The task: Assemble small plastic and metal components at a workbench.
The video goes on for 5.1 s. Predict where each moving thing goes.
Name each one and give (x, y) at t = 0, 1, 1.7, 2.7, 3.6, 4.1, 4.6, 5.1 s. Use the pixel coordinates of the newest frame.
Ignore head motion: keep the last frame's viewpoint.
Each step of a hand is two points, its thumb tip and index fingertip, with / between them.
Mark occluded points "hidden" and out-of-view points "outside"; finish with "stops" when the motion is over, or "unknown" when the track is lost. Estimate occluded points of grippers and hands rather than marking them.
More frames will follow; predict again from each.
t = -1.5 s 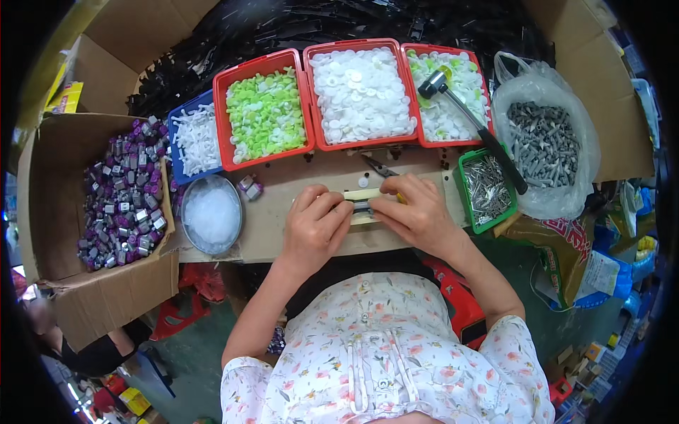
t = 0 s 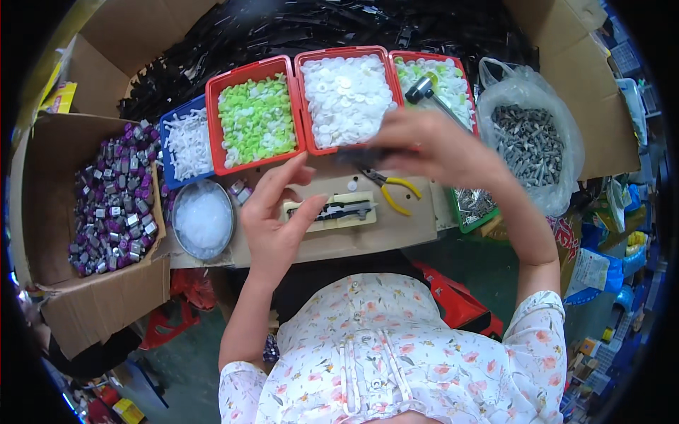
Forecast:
hammer with black grip: (437, 103) (437, 103) (437, 103) (445, 147) (393, 226) (401, 222) (395, 224) (353, 217)
black plastic housing cover: (363, 157) (312, 221) (295, 223) (323, 230) stops
left hand: (322, 194)/(311, 167) (276, 209)/(268, 200) (290, 216)/(285, 207) (333, 221)/(334, 211) (335, 220)/(335, 209) (335, 220)/(334, 211) (343, 234)/(345, 218) (349, 233)/(349, 219)
right hand: (390, 166)/(372, 147) (344, 224)/(333, 205) (343, 219)/(341, 209) (455, 165)/(455, 149) (407, 237)/(413, 227) (413, 230)/(425, 226) (393, 232)/(406, 227) (377, 223)/(382, 220)

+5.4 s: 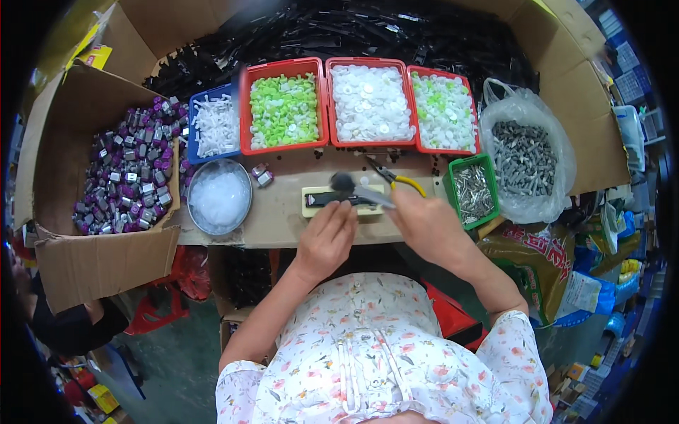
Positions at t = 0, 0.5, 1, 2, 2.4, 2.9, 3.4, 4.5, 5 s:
hammer with black grip: (380, 199) (397, 207) (442, 191) (473, 127) stops
yellow-handled pliers: (398, 180) (398, 180) (398, 180) (398, 180) (396, 186) (409, 191) (413, 197) (367, 247) (400, 181)
black plastic housing base: (337, 201) (337, 201) (337, 201) (341, 186) (322, 213) (342, 214) (346, 214) (318, 264) hidden
black plastic housing cover: (337, 198) (337, 198) (337, 198) (342, 184) (325, 213) (345, 212) (349, 212) (319, 262) hidden
left hand: (350, 224)/(355, 212) (346, 221)/(349, 208) (345, 219)/(348, 207) (344, 195)/(344, 171) (319, 189)/(331, 176) (358, 219)/(360, 199) (362, 219)/(361, 196) (325, 271)/(329, 273) (282, 252)/(282, 240)
right hand: (392, 213)/(401, 208) (406, 215)/(417, 215) (439, 202)/(448, 203) (428, 180)/(438, 163) (403, 204)/(406, 192) (413, 210)/(407, 203) (415, 227)/(404, 219) (383, 251)/(381, 246) (408, 198)/(405, 182)

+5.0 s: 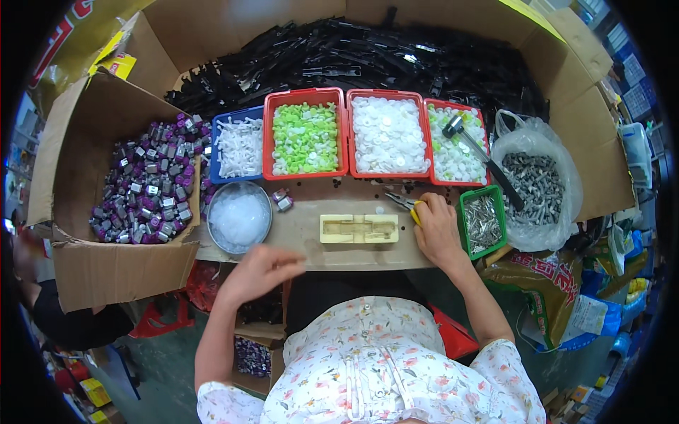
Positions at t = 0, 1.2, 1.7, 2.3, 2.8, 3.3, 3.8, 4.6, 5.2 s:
black plastic housing base: hidden (253, 83) (366, 218) (361, 225) stops
small silver and purple motor: (284, 204) (284, 204) (284, 204) (284, 204) (284, 204) (305, 209) (317, 206) (334, 228) (332, 228)
left hand: (298, 273)/(298, 261) (250, 92)/(252, 82) (343, 243)/(353, 225) (351, 250)/(356, 232) (285, 223)/(284, 204) (308, 217)/(300, 208) (318, 209)/(317, 206) (321, 226)/(318, 221) (327, 236)/(323, 227)
right hand: (420, 225)/(418, 210) (413, 236)/(417, 213) (387, 238)/(383, 220) (388, 245)/(382, 231) (382, 242)/(379, 227) (390, 236)/(387, 224) (340, 238)/(337, 216) (345, 237)/(347, 221) (340, 236)/(340, 221)

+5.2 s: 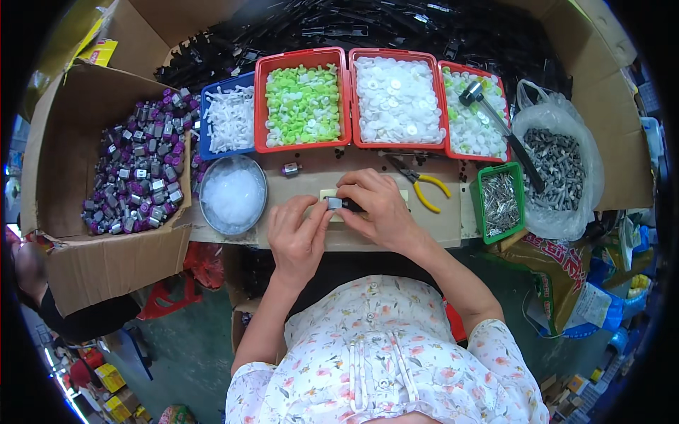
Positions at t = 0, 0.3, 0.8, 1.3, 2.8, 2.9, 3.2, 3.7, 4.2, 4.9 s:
small white plastic gear: hidden hidden hidden hidden (352, 168) (354, 169) (353, 169) (352, 177) (366, 198) (354, 210)
thin metal pin: hidden hidden hidden hidden (357, 179) (359, 179) (357, 180) (354, 186) (364, 201) (356, 210)
left hand: (327, 213)/(323, 203) (331, 218)/(327, 205) (330, 216)/(329, 205) (280, 110)/(281, 106) (344, 168)/(343, 165) (346, 170)/(345, 166) (345, 172)/(344, 168) (342, 179)/(341, 172) (364, 206)/(358, 187) (360, 223)/(352, 196)
right hand: (343, 213)/(342, 196) (345, 213)/(343, 196) (398, 205)/(400, 188) (505, 199)/(506, 195) (367, 187)/(373, 183) (370, 187)/(375, 184) (368, 190)/(374, 185) (358, 194)/(366, 184) (372, 200)/(375, 193) (361, 209)/(362, 201)

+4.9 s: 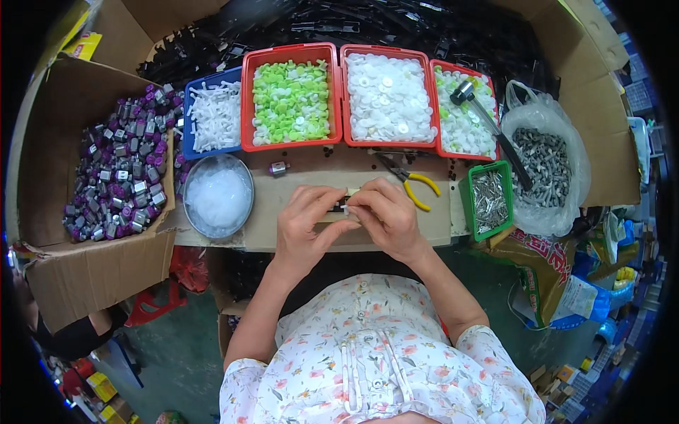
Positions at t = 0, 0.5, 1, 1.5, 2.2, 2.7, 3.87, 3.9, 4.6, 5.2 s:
thin metal pin: hidden hidden hidden hidden hidden (378, 203) (350, 204) (350, 203) (450, 178) hidden
left hand: (351, 223)/(343, 196) (338, 226)/(335, 205) (340, 228)/(341, 210) (341, 226)/(343, 210) (339, 224)/(342, 208) (325, 216)/(328, 204) (326, 220)/(331, 207) (326, 221)/(331, 207) (328, 215)/(330, 202) (398, 117)/(401, 109)
right hand: (352, 209)/(353, 201) (350, 207)/(350, 200) (351, 208)/(352, 201) (355, 208)/(350, 199) (382, 196)/(380, 191) (385, 203)/(386, 196) (351, 207)/(353, 198) (351, 208)/(353, 198) (461, 182)/(461, 172) (493, 187)/(496, 184)

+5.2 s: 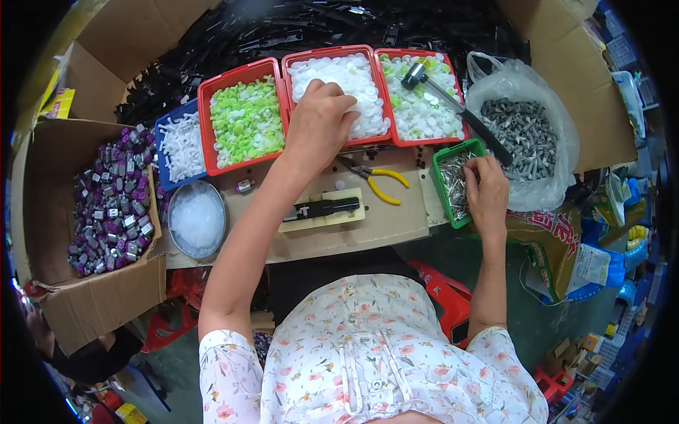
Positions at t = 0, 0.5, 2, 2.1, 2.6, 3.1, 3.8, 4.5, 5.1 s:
white plastic disc gear: hidden (356, 112) (346, 192) (344, 197) (322, 213) (311, 211) (312, 209) hidden hidden
thin metal pin: hidden (417, 158) (348, 193) (346, 200) (324, 213) (316, 211) (314, 209) hidden hidden
thin metal pin: hidden hidden hidden hidden hidden hidden hidden (461, 177) (427, 155)
left hand: (351, 115)/(352, 107) (350, 117)/(352, 111) (337, 202)/(338, 190) (340, 211)/(339, 195) (321, 225)/(310, 202) (317, 234)/(313, 220) (320, 231)/(316, 216) (413, 127)/(413, 129) (404, 130)/(399, 130)
right hand: (470, 168)/(472, 165) (425, 161)/(428, 158) (357, 195)/(359, 185) (353, 199)/(353, 191) (331, 215)/(329, 209) (328, 214)/(323, 207) (359, 207)/(355, 192) (464, 177)/(466, 175) (436, 160)/(436, 155)

